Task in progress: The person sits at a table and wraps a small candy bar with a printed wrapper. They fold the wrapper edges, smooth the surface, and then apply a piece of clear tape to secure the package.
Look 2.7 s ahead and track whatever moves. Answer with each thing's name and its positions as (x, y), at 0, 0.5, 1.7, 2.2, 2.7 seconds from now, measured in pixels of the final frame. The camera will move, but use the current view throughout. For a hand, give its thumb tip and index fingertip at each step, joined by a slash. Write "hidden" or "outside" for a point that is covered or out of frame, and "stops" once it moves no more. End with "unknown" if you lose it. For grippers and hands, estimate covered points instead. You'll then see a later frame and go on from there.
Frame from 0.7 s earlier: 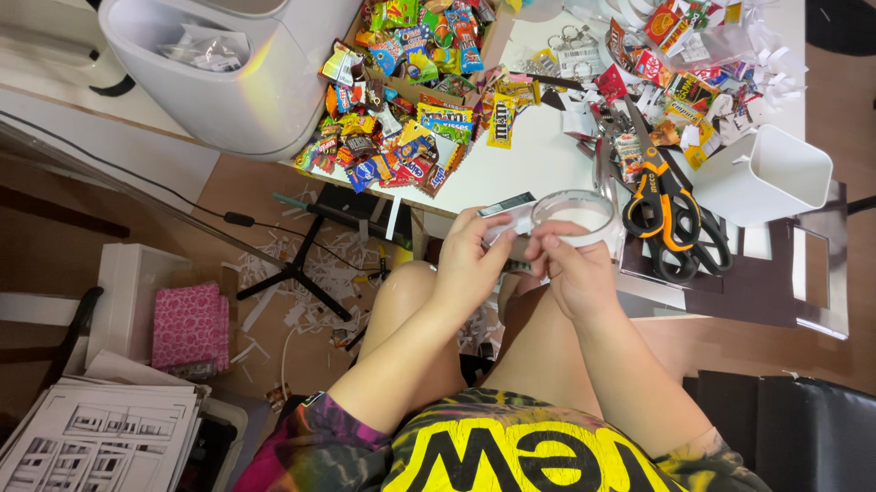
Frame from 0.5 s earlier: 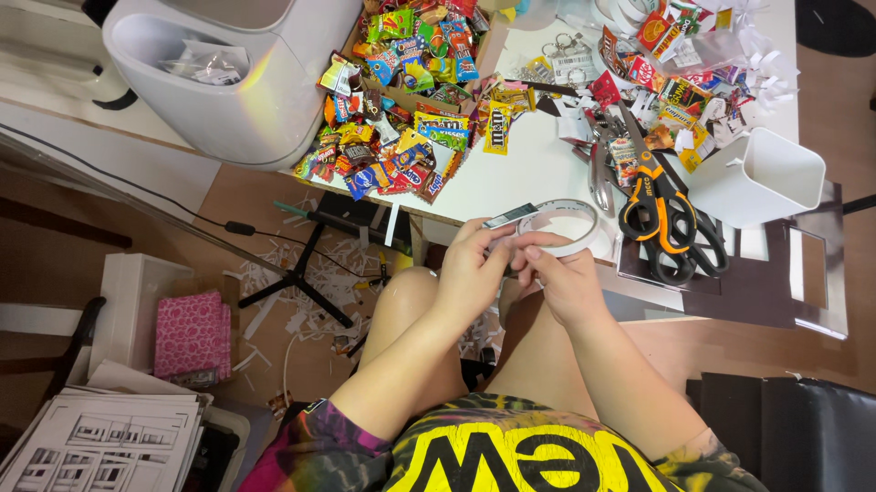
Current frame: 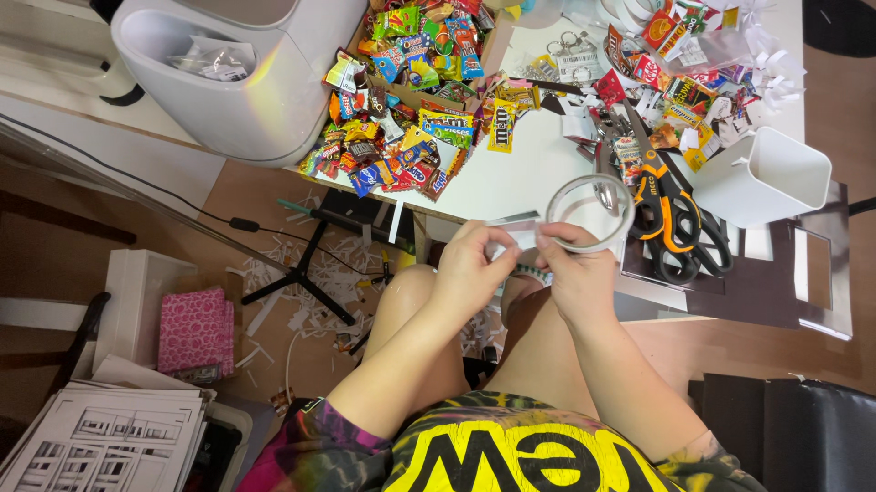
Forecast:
white tape roll: (589, 213) (610, 243) (606, 241) (650, 255) (598, 262)
small printed candy wrapper with white back: (515, 232) (521, 245) (518, 229) (479, 279) (485, 286)
left hand: (514, 251)/(511, 243) (506, 265)/(524, 243) (508, 256)/(518, 245) (494, 255)/(491, 263) (519, 283)/(501, 268)
right hand: (539, 236)/(542, 227) (521, 260)/(547, 236) (533, 259)/(553, 240) (561, 280)/(611, 230) (508, 288)/(551, 240)

